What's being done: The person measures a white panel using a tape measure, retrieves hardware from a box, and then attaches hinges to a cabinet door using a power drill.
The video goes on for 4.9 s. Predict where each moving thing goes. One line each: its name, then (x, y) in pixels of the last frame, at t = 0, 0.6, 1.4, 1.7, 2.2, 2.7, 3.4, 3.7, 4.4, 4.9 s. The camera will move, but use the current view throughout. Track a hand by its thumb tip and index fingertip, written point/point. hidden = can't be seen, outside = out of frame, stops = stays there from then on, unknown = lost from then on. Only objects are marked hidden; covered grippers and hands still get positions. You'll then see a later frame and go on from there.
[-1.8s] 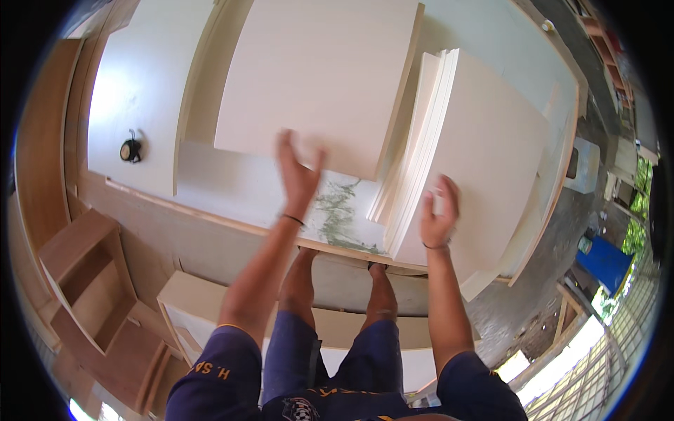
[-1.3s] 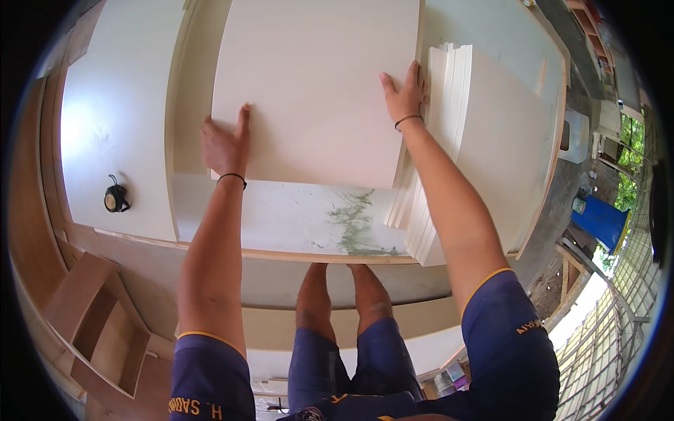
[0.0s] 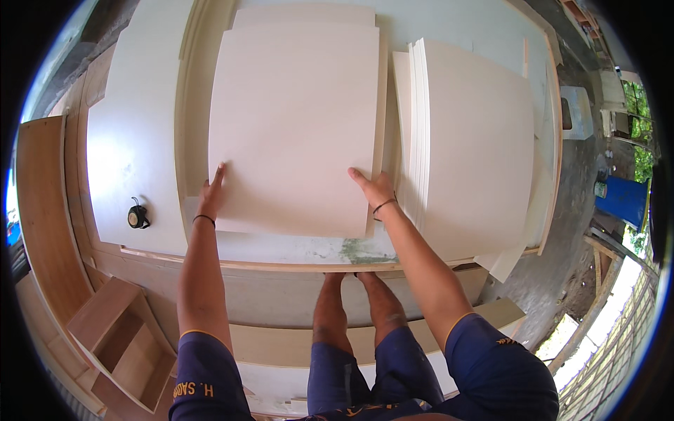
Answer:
small stack of white panels: (297, 128) (293, 168) (467, 174) (479, 160) (490, 152) stops
white door panels with hinge holes: (305, 15) (305, 15) (305, 15) (305, 15) (305, 15) (296, 94) (288, 135) (270, 169) (251, 319) (279, 309)
left hand: (222, 164)/(211, 177) (224, 236)/(235, 237) (419, 201)/(378, 198) (433, 191)/(394, 187) (267, 158)/(240, 159) (250, 160)/(231, 164) (241, 204)/(220, 209) (223, 229)/(204, 234) (201, 303)/(188, 297) (144, 263)/(162, 252)
right hand: (350, 171)/(364, 176) (359, 193)/(382, 188) (513, 220)/(505, 224) (520, 213)/(511, 216) (355, 201)/(370, 167) (347, 165)/(380, 168) (354, 201)/(379, 211) (347, 235)/(379, 237) (380, 311)/(402, 313) (410, 288)/(411, 301)

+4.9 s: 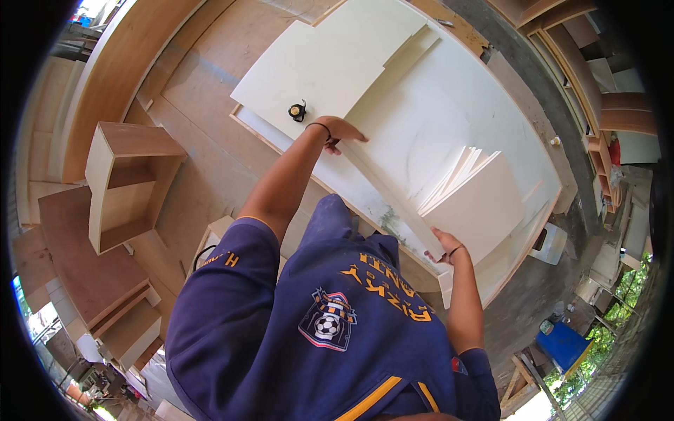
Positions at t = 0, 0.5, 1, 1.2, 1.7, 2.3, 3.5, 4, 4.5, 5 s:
white door panels with hinge holes: (390, 198) (410, 188) (407, 192) (408, 190) (402, 178) (397, 187) (370, 214) (357, 221) (355, 223) (358, 216)
black and yellow tape measure: (298, 112) (298, 112) (298, 112) (298, 112) (298, 112) (298, 112) (298, 112) (298, 112) (305, 121) (376, 202)
left hand: (367, 141)/(350, 143) (380, 128)/(368, 123) (379, 128)/(368, 121) (384, 126)/(373, 121) (379, 120)/(370, 118) (381, 145)/(362, 141) (334, 200)/(328, 187) (313, 133)/(302, 122) (311, 124)/(306, 122) (371, 214)/(379, 194)
right hand: (431, 225)/(423, 238) (443, 218)/(435, 232) (437, 228)/(425, 238) (455, 236)/(435, 236) (420, 220)/(441, 203) (408, 231)/(420, 208) (388, 262)/(392, 243) (370, 281)/(378, 257) (365, 286)/(373, 261) (387, 197)/(371, 194)

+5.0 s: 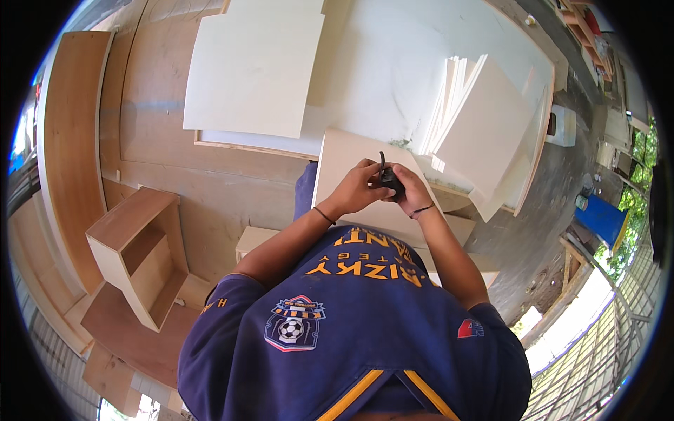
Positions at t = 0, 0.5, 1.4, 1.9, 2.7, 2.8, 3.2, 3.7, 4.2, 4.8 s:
white door panels with hinge holes: (363, 179) (363, 179) (363, 179) (377, 191) (376, 195) (375, 196) (377, 196) (374, 196) (364, 186) (362, 183)
black and yellow tape measure: (391, 182) (392, 193) (480, 289) (464, 241) (458, 245) (458, 253) (460, 263) (462, 262) (452, 273) (431, 254)
left hand: (390, 192)/(389, 166) (385, 176)/(382, 184) (348, 113)/(344, 124) (326, 179)/(324, 184) (326, 182)/(323, 184) (323, 179)/(325, 186) (323, 181)/(325, 186) (321, 177)/(325, 182) (318, 162)/(312, 166) (315, 152)/(302, 153)
right hand: (398, 165)/(380, 167) (384, 199)/(395, 182) (470, 278)/(468, 280) (458, 230)/(455, 238) (451, 236)/(448, 243) (452, 244)/(450, 250) (453, 252)/(453, 257) (456, 250)/(457, 255) (436, 266)/(440, 249) (430, 243)/(425, 221)

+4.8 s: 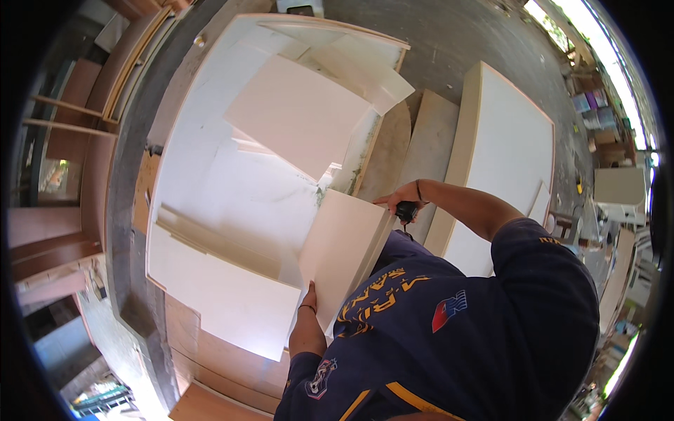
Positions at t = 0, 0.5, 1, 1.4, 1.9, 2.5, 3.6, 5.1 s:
white door panels with hinge holes: (342, 250) (342, 274) (386, 261) (439, 222) (488, 157) (501, 77) (495, 26) (548, 86)
black and yellow tape measure: (405, 212) (414, 267) (451, 292) (497, 270) (535, 215) (543, 130) (515, 49) (541, 56)
left hand: (313, 281)/(316, 286) (289, 283)/(291, 289) (313, 241)/(309, 249) (362, 194)/(352, 203) (420, 134)/(403, 144) (452, 62)/(433, 67) (469, 10)/(453, 6) (537, 97)/(530, 93)
right hand: (393, 213)/(375, 206) (402, 269)/(383, 256) (446, 287)/(434, 267) (496, 261)/(488, 242) (535, 211)/(526, 192) (543, 124)/(534, 113) (516, 44)/(511, 45) (548, 65)/(542, 72)

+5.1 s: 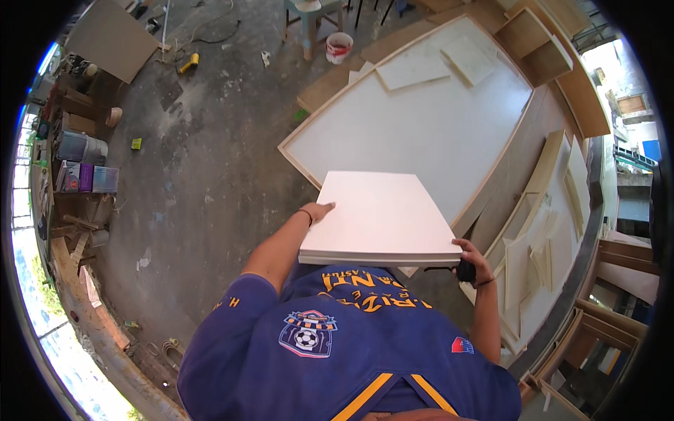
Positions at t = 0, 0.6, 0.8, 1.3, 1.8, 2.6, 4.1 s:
white door panels with hinge holes: (379, 217) (383, 189) (383, 185) (396, 157) (367, 120) (347, 119) (349, 166)
black and yellow tape measure: (464, 272) (478, 203) (479, 192) (474, 161) (415, 168) (414, 197) (415, 199)
left hand: (335, 205)/(323, 215) (340, 182)/(324, 191) (340, 172)/(329, 182) (333, 139)/(334, 133) (315, 69)/(316, 75) (296, 64)/(297, 73) (416, 194)/(407, 184)
right hand: (465, 254)/(454, 243) (471, 203)/(457, 197) (471, 191)/(458, 186) (473, 160)/(461, 154) (420, 169)/(416, 167) (412, 194)/(420, 194) (306, 194)/(294, 194)

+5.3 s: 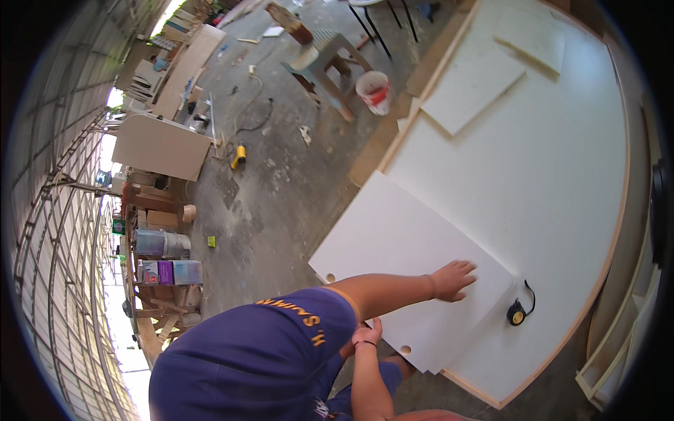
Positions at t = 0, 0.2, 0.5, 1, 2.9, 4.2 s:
left hand: (461, 295)/(472, 277) (377, 294)/(380, 279) (284, 342)/(282, 340) (262, 322)/(272, 331) (210, 116)/(212, 120) (205, 72)/(208, 75)
right hand: (376, 314)/(366, 310) (377, 314)/(365, 317) (423, 325)/(422, 327) (319, 292)/(333, 285) (242, 38)/(245, 39) (214, 34)/(217, 35)

